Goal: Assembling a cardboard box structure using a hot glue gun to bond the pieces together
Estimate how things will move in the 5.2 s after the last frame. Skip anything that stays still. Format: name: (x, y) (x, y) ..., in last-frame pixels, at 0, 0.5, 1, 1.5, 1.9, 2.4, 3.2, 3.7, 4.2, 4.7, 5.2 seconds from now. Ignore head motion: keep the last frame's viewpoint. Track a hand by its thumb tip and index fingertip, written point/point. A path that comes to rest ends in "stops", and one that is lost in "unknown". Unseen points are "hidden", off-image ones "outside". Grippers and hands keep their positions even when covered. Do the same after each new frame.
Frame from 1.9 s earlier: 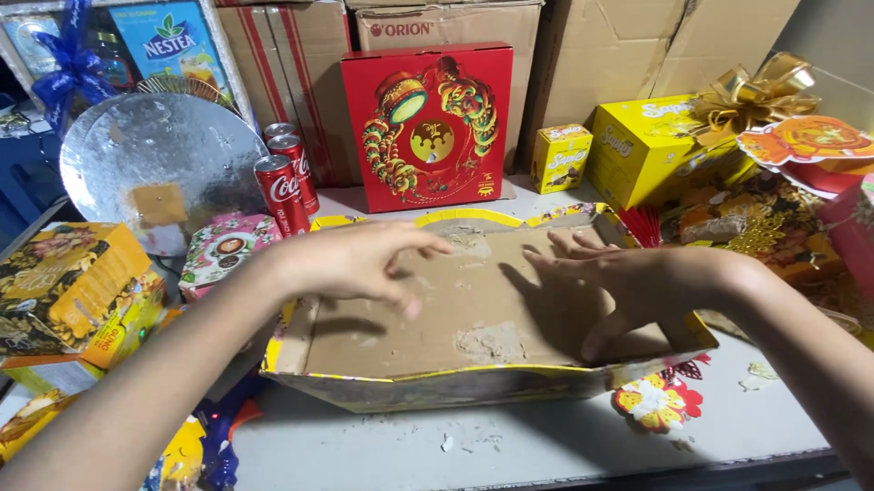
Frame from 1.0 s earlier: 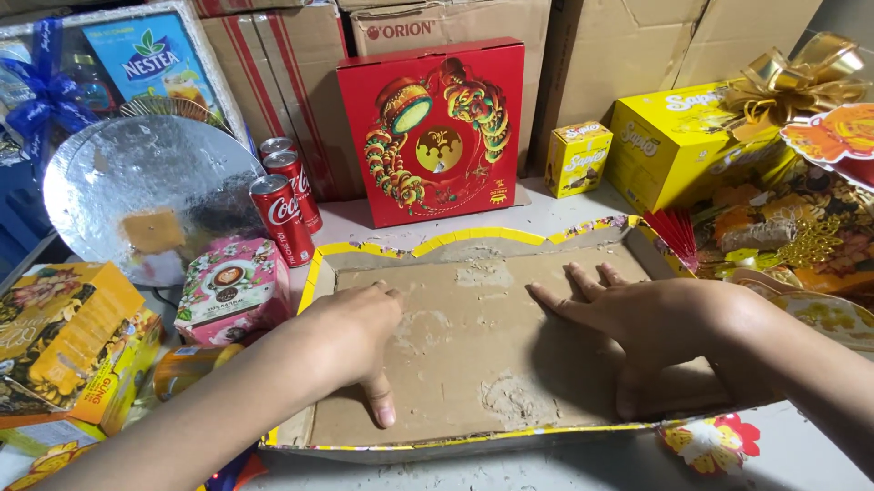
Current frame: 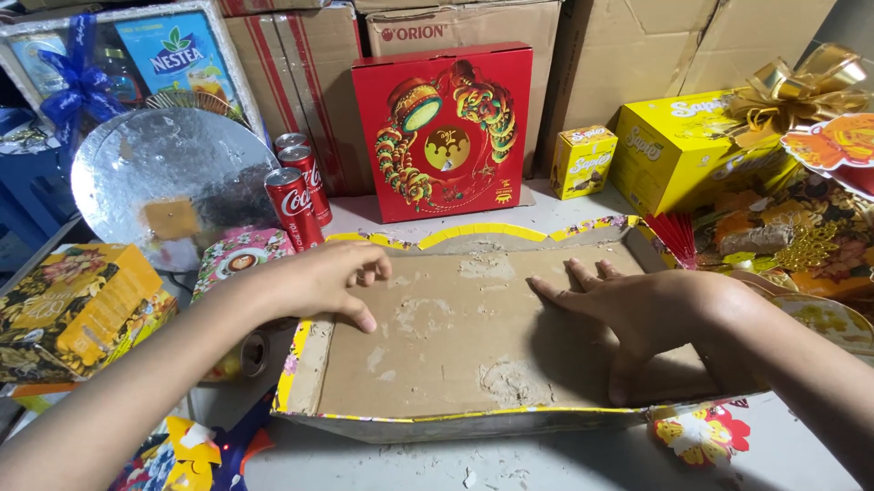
left hand: (371, 334)/(383, 285) (374, 284)/(375, 287) (361, 284)/(358, 284) (307, 243)/(299, 246) (373, 272)/(373, 277) (378, 265)/(376, 276) (365, 284)/(371, 288) (365, 280)/(376, 279) (405, 414)/(451, 290) (413, 413)/(447, 292) (392, 373)/(396, 369)
right hand: (618, 412)/(533, 282) (621, 409)/(533, 283) (619, 410)/(533, 283) (615, 406)/(534, 283) (618, 407)/(535, 284) (620, 406)/(535, 283) (617, 399)/(537, 285) (621, 401)/(536, 286) (585, 379)/(531, 289) (574, 374)/(531, 279) (581, 372)/(539, 282)

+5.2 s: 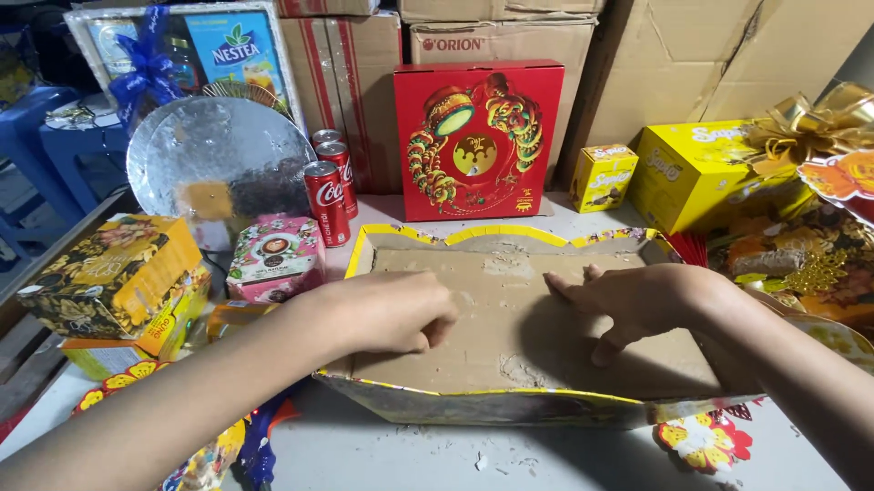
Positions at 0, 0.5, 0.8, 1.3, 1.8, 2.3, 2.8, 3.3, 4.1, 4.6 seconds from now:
left hand: (421, 350)/(425, 347) (429, 372)/(427, 374) (428, 366)/(424, 369) (363, 285)/(373, 294) (485, 344)/(494, 353) (497, 345)/(509, 357) (507, 352)/(517, 354) (502, 332)/(518, 348) (502, 362)/(506, 360) (484, 337)/(494, 352)

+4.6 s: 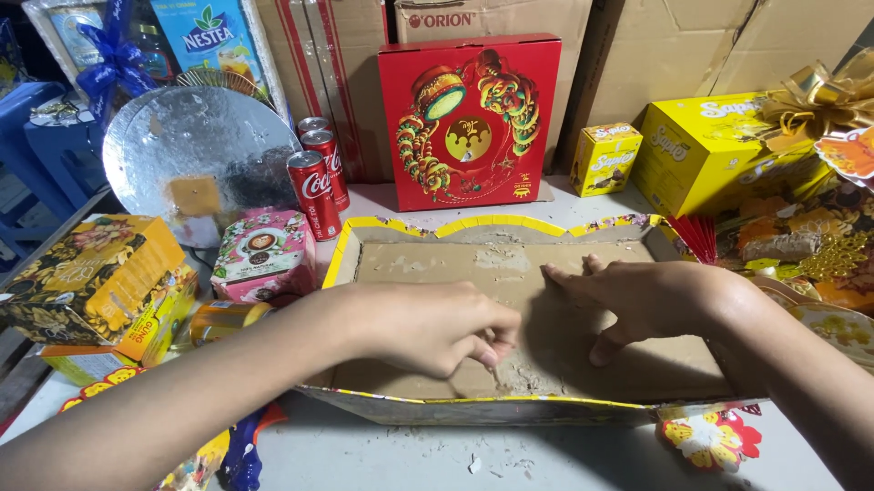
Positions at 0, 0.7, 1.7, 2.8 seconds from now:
left hand: (474, 340)/(484, 357) (254, 327)/(300, 315) (411, 374)/(455, 286) (368, 307)/(388, 279)
right hand: (602, 366)/(545, 269) (604, 363)/(548, 272) (606, 368)/(533, 272) (553, 384)/(519, 317)

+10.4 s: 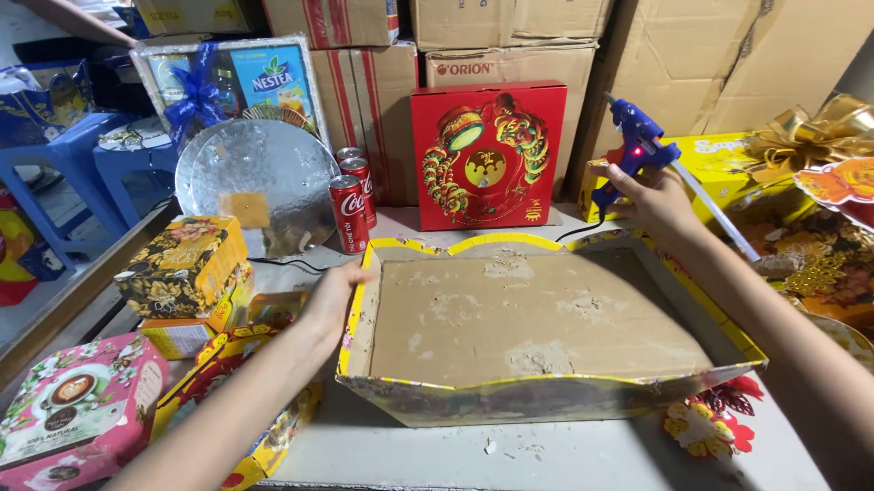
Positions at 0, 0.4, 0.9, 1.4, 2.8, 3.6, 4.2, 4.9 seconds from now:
yellow-rimmed cardboard tray: (535, 325) (534, 326) (533, 334) (544, 337) stops
blue hot glue gun: (639, 143) (562, 104) (454, 209) (447, 245) (435, 249) (440, 244) (448, 238) (454, 236)
left hand: (385, 279)/(376, 248) (389, 221)/(403, 219) (404, 278)/(402, 273) (411, 227)/(418, 228) (401, 293)/(405, 266) (401, 295)/(408, 264) (395, 298)/(396, 272) (401, 290)/(400, 265)
right hand: (602, 162)/(609, 162) (536, 131)/(537, 129) (461, 237)/(455, 220) (451, 264)/(449, 258) (436, 271)/(436, 257) (437, 270)/(443, 253) (448, 270)/(437, 239) (457, 261)/(459, 244)

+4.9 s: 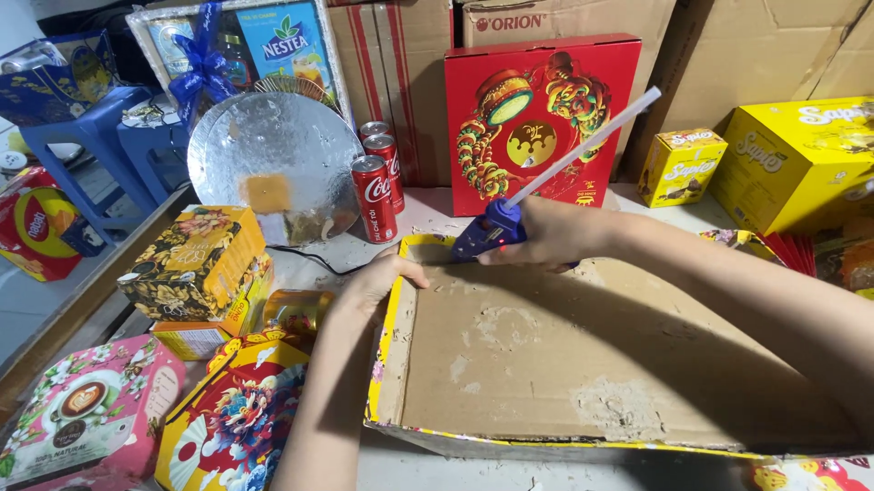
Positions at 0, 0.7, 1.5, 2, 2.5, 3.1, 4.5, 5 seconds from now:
left hand: (428, 287)/(427, 255) (427, 287)/(423, 264) (423, 291)/(425, 260) (434, 243)/(445, 223) (442, 278)/(446, 225) (444, 279)/(446, 240) stops
right hand: (494, 262)/(496, 240) (492, 260)/(496, 224) (496, 261)/(499, 235) (497, 261)/(516, 256) (487, 258)/(501, 241) (482, 270)/(466, 231) (479, 274)/(470, 247) (504, 260)/(511, 238)

